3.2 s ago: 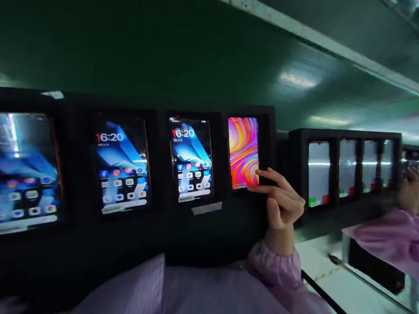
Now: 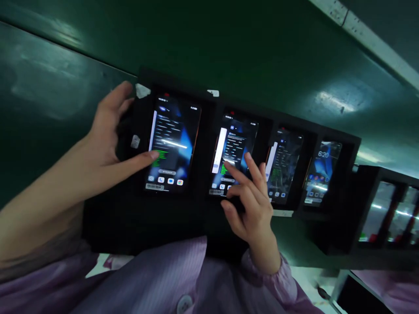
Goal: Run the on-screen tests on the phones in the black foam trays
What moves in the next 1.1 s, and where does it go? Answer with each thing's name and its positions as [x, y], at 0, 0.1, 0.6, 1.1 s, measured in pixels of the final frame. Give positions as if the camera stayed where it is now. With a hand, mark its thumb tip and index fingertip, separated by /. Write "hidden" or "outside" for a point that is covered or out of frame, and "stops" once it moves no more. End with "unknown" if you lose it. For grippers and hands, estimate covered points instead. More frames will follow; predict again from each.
black foam tray of four phones with white tape marks: [257, 162] [260, 163] [264, 163] [265, 164]
left hand: [159, 162]/[122, 80] [168, 165]/[125, 81] [183, 162]/[128, 82] [186, 176]/[141, 86]
right hand: [222, 196]/[226, 201] [228, 188]/[228, 198] [237, 188]/[235, 199] [250, 184]/[243, 194]

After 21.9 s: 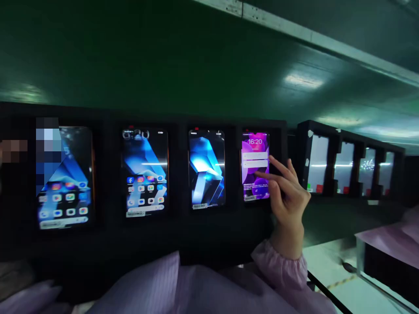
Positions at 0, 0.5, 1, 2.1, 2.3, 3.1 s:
black foam tray of four phones: hidden hidden [179, 166] [172, 167] stops
right hand: [268, 179]/[256, 182] [278, 180]/[268, 188] [142, 243]/[154, 249] [121, 209]/[120, 215] [126, 206]/[128, 216] [121, 209]/[132, 217]

